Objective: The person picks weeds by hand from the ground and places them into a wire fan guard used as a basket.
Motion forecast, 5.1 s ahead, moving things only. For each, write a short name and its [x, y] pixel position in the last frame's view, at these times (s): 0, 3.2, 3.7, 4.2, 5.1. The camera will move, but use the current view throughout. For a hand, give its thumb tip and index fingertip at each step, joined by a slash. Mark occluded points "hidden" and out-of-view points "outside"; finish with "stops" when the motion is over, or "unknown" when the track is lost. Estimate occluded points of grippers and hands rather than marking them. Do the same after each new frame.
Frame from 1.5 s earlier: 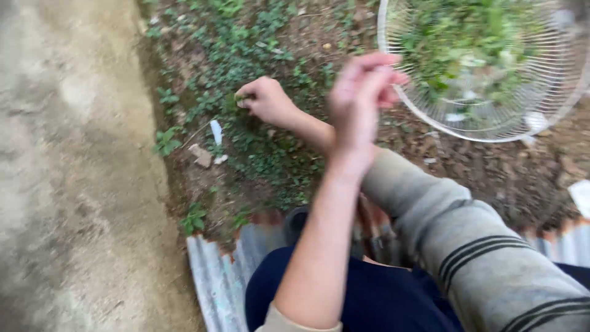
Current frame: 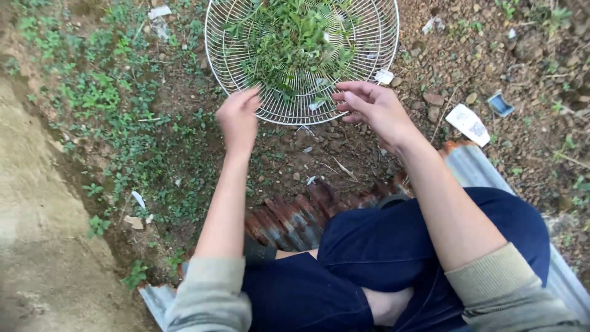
left hand: [256, 98]/[257, 87] [159, 256]/[162, 233] [179, 261]/[182, 233] [231, 164]/[227, 151] [202, 183]/[204, 181]
right hand: [348, 95]/[338, 85] [334, 116]/[336, 106] [324, 110]/[323, 100] [327, 120]/[324, 109] [335, 151]/[331, 143]

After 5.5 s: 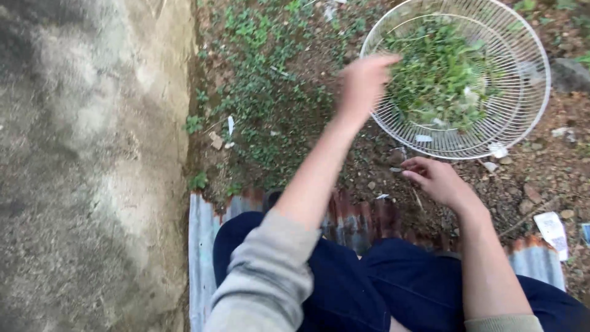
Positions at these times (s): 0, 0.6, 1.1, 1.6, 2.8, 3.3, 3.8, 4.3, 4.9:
handful of green weeds: [194, 124] hidden hidden hidden [230, 180] [228, 176] [237, 120] [277, 131] hidden
left hand: [390, 83]/[392, 56] [193, 127]/[191, 126] [195, 129]/[195, 129] [208, 165]/[211, 166] [239, 175]/[222, 177] [234, 181]/[222, 176] [245, 121]/[244, 131] [284, 127]/[272, 133] [280, 134]/[262, 125]
right hand: [406, 175]/[404, 166] [408, 173]/[405, 165] [411, 171]/[409, 163] [406, 166]/[405, 159] [399, 170]/[399, 164] [400, 173]/[399, 166] [400, 176]/[398, 169] [405, 173]/[404, 164] [405, 195]/[404, 185]

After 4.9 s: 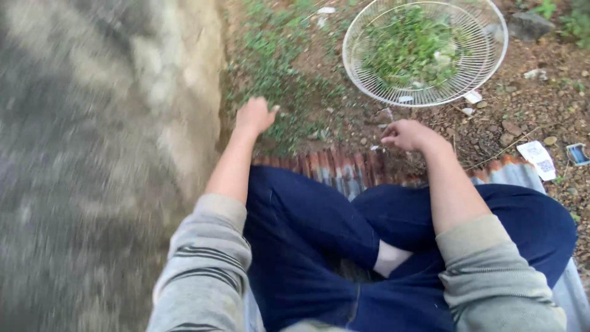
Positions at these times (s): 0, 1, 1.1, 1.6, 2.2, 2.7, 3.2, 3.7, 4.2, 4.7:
handful of green weeds: hidden hidden hidden [274, 110] [269, 92] [328, 67] [411, 30] hidden hidden hidden
left hand: [276, 109]/[263, 107] [265, 104]/[266, 101] [259, 99]/[259, 90] [276, 113]/[272, 107] [269, 98]/[267, 96] [267, 91]/[270, 89] [393, 46]/[399, 25] [325, 69]/[328, 57] [305, 96]/[302, 92] [309, 99]/[305, 94]
right hand: [381, 142]/[382, 138] [365, 125]/[366, 122] [366, 125]/[367, 122] [368, 125]/[369, 123] [366, 126]/[367, 123] [362, 130]/[363, 129] [369, 129]/[370, 127] [364, 120]/[365, 117] [331, 135]/[326, 127] [340, 105]/[336, 102]

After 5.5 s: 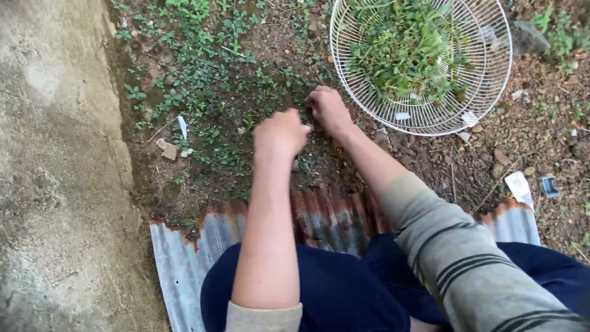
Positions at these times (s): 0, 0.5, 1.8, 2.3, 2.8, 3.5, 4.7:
white wire fan guard: [421, 57] [421, 57] [421, 57] [405, 54] [351, 68] [345, 72] [310, 79]
left hand: [309, 129]/[293, 124] [328, 149]/[316, 148] [329, 144]/[321, 137] [314, 143]/[316, 128] [300, 138]/[279, 127] [347, 169]/[334, 156] [347, 168]/[336, 151]
right hand: [310, 104]/[308, 99] [294, 85]/[289, 84] [408, 81]/[403, 57] [453, 122]/[461, 124] [390, 152]/[394, 141] [400, 139]/[400, 125] [410, 77]/[409, 71]

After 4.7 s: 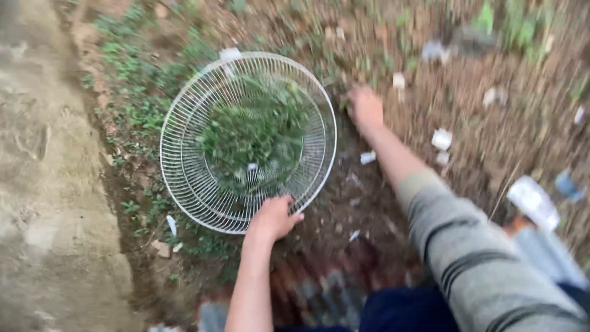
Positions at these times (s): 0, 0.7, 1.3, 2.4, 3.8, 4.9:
white wire fan guard: [248, 142] [240, 145] [231, 147] [206, 146] [205, 145] [213, 141]
left hand: [301, 217]/[290, 201] [279, 211]/[284, 204] [292, 211]/[293, 205] [265, 207]/[265, 203] [268, 195]/[268, 190] [263, 185]/[265, 181]
right hand: [349, 106]/[347, 101] [317, 139]/[309, 122] [357, 112]/[361, 103] [317, 119]/[313, 120] [296, 166]/[290, 162] [311, 187]/[305, 184]

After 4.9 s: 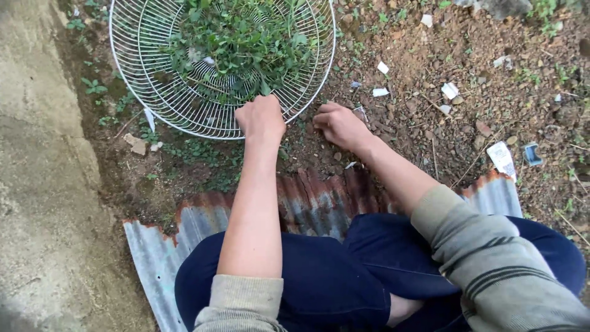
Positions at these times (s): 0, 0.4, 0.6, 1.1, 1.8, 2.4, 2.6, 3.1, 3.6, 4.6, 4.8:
left hand: [270, 114]/[272, 112] [274, 134]/[274, 121] [272, 127]/[274, 120] [271, 101]/[275, 92] [266, 92]/[272, 87] [327, 71]/[342, 62] [311, 62]/[333, 55] [307, 62]/[333, 59] [307, 76]/[332, 75] [347, 76]/[366, 74] [349, 80]/[368, 78]
right hand: [321, 127]/[315, 123] [306, 64]/[305, 22] [303, 107]/[302, 99] [277, 138]/[275, 131] [264, 155]/[253, 142] [248, 77]/[227, 56] [225, 122]/[199, 111] [213, 158]/[201, 155] [241, 180]/[211, 166] [211, 179]/[201, 171] [215, 174]/[203, 171]

